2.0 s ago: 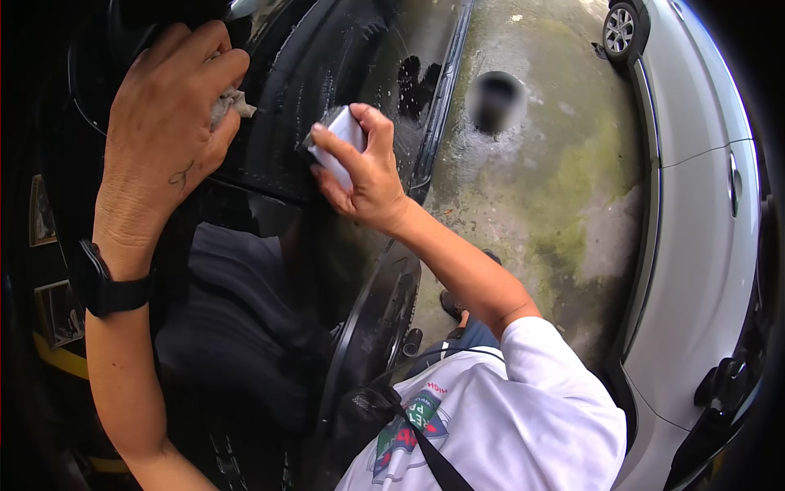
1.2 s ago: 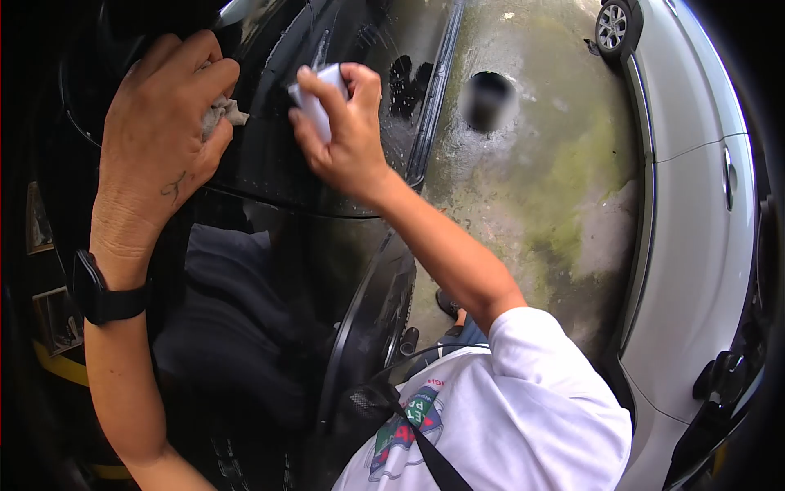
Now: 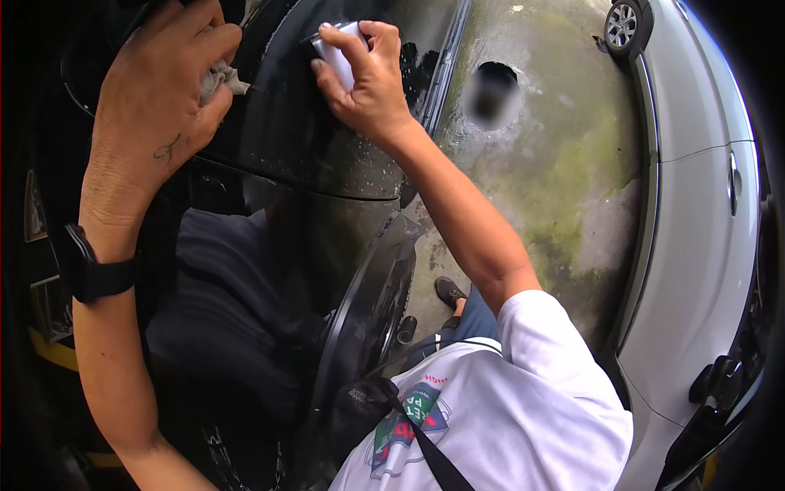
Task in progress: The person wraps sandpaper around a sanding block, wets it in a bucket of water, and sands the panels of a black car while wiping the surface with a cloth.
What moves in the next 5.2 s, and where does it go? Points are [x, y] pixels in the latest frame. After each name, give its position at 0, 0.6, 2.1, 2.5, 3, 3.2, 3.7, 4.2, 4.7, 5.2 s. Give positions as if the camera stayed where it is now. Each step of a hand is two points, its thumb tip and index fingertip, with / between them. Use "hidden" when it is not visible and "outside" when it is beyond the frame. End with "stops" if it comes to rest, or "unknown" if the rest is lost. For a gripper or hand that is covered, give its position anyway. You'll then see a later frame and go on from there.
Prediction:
white sanding block: [340, 52] [334, 104] [362, 45] [385, 34] [587, 241] [618, 274] [598, 204] [518, 165] [328, 137] hidden
dark grey sandpaper sheet: [315, 45] [312, 98] [344, 36] [370, 28] [579, 259] [610, 291] [596, 221] [512, 193] [322, 176] hidden
crumpled grey cloth: [221, 81] [220, 77] [223, 82] [260, 54] outside outside [343, 104] [108, 57] [123, 95] hidden
left hand: [207, 76]/[215, 52] [208, 71]/[213, 47] [211, 77]/[212, 55] [281, 153]/[309, 101] outside outside [370, 136]/[369, 120] [106, 97]/[114, 62] [108, 88]/[111, 88] unknown
right hand: [315, 84]/[319, 42] [316, 133]/[313, 93] [336, 67]/[345, 32] [365, 47]/[374, 16] [582, 237]/[589, 224] [614, 267]/[621, 258] [595, 200]/[598, 187] [507, 168]/[509, 139] [312, 149]/[314, 103] unknown

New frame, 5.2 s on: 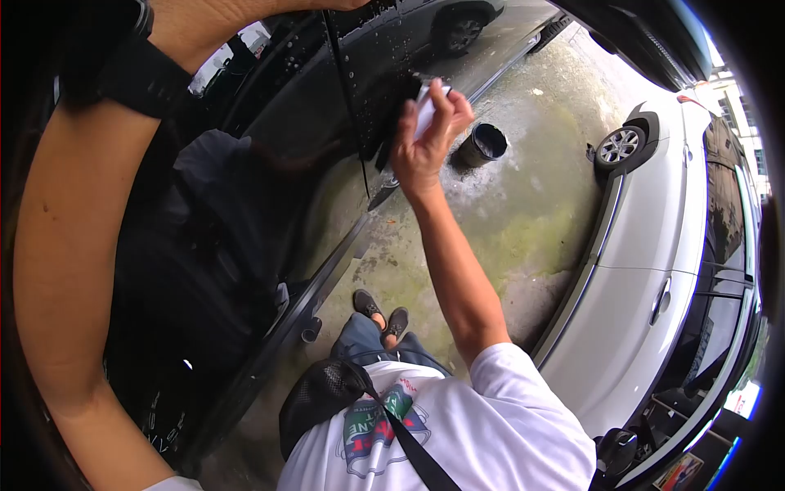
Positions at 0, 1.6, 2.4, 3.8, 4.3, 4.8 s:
white sanding block: hidden [402, 118] [428, 115] [441, 96] [410, 118] [419, 84]
dark grey sandpaper sheet: hidden [395, 98] [414, 101] [427, 81] [394, 105] [402, 68]

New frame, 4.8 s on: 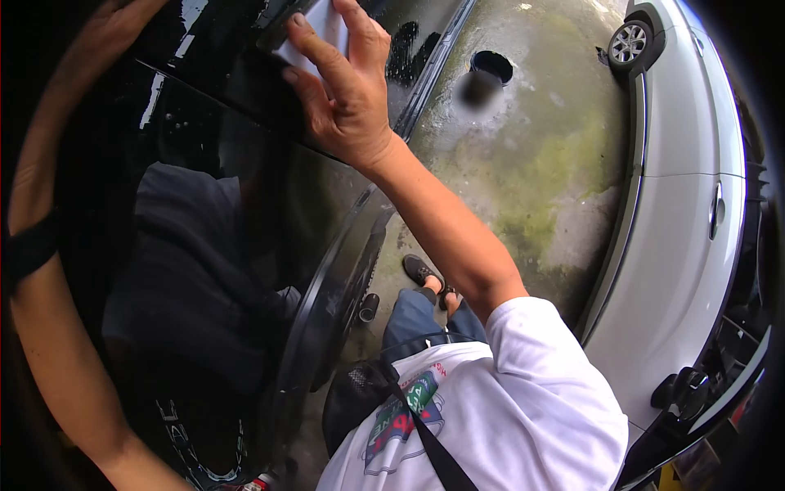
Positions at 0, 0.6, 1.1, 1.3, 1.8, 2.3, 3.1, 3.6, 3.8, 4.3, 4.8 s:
white sanding block: [314, 33] [373, 24] [400, 9] [416, 1] [546, 190] [620, 181] [537, 157] [541, 136] [543, 137] [606, 147] [610, 184]
dark grey sandpaper sheet: [282, 28] [349, 13] [377, 11] [396, 9] [538, 206] [610, 188] [518, 155] [500, 115] [494, 104] [547, 159] [569, 187]
crumpled grey cloth: hidden hidden hidden outside [384, 32] [517, 119] [502, 150] [488, 177] [483, 183] [495, 197] [531, 217]
right hand: [292, 89]/[286, 38] [341, 46]/[356, 8] [373, 11]/outside outside [541, 187]/[548, 172] [626, 166]/[619, 156] [530, 126]/[512, 125] [558, 92]/[529, 95] [556, 101]/[539, 103] [593, 171]/[614, 89] [595, 227]/[613, 158]

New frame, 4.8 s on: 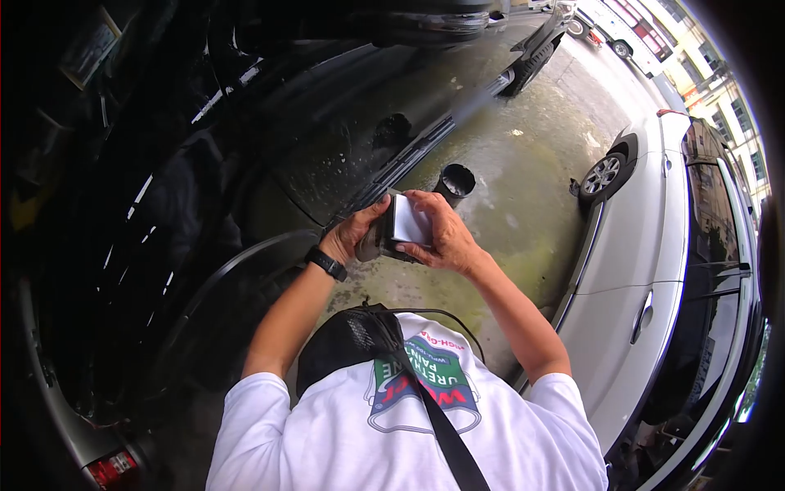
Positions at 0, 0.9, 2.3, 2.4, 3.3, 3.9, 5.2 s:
white sanding block: [410, 222] [438, 235] [319, 145] [318, 139] [330, 133] [349, 100] [359, 103]
dark grey sandpaper sheet: [388, 226] [436, 245] [312, 132] [312, 127] [327, 119] [341, 89] [348, 95]
crumpled grey cloth: [367, 245] [364, 171] [249, 47] [246, 47] [269, 92] stops
left hand: [385, 193]/[410, 206] [366, 191]/[374, 178] [267, 82]/[280, 80] [266, 82]/[278, 79] [266, 91]/[284, 84] stops
right hand: [399, 251]/[411, 205] [435, 229]/[440, 215] [302, 154]/[323, 133] [301, 146]/[320, 127] [313, 137]/[329, 121] [333, 105]/[348, 93] [342, 111]/[354, 95]

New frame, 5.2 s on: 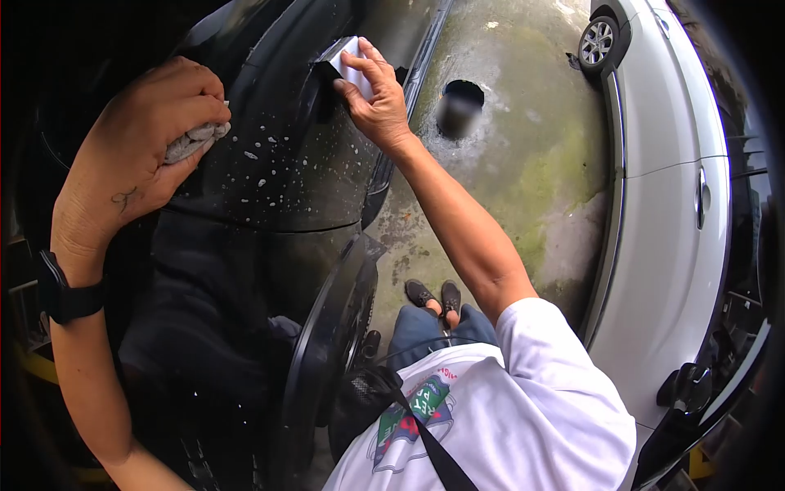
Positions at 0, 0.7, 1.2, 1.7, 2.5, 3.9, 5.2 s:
white sanding block: [353, 68] [328, 123] [331, 100] [330, 107] [336, 85] [576, 192] [553, 156]
dark grey sandpaper sheet: [330, 64] [307, 120] [309, 100] [309, 101] [314, 78] [569, 204] [550, 171]
crumpled grey cloth: [194, 141] [196, 140] [197, 142] [197, 144] [201, 142] [339, 60] [332, 286]
right hand: [333, 89]/[340, 60] [317, 147]/[319, 118] [318, 120]/[325, 91] [315, 132]/[323, 102] [316, 108]/[327, 76] [568, 199]/[572, 183] [546, 166]/[544, 143]

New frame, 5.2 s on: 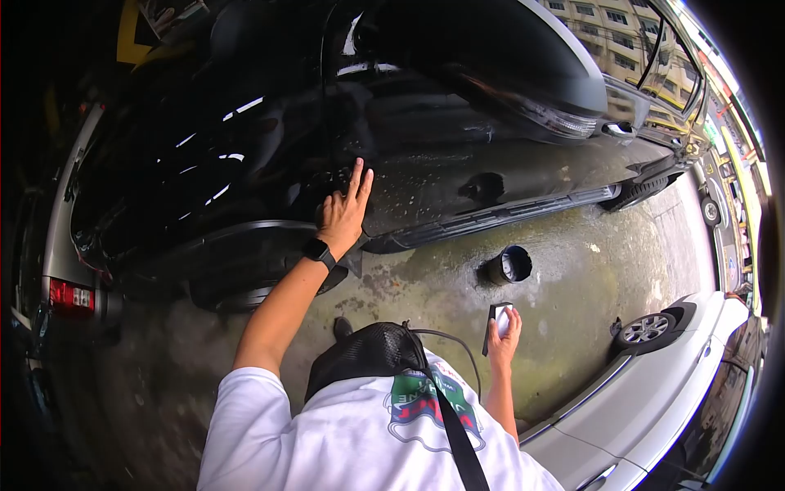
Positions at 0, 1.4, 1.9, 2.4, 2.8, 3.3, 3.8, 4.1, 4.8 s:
white sanding block: [502, 320] hidden hidden hidden [374, 166] [405, 158] [402, 150] [395, 160] [409, 157]
dark grey sandpaper sheet: [489, 327] hidden hidden hidden [370, 153] [401, 145] [399, 136] [392, 146] [406, 142]
crumpled grey cloth: [323, 214] hidden hidden hidden hidden hidden [321, 30] stops

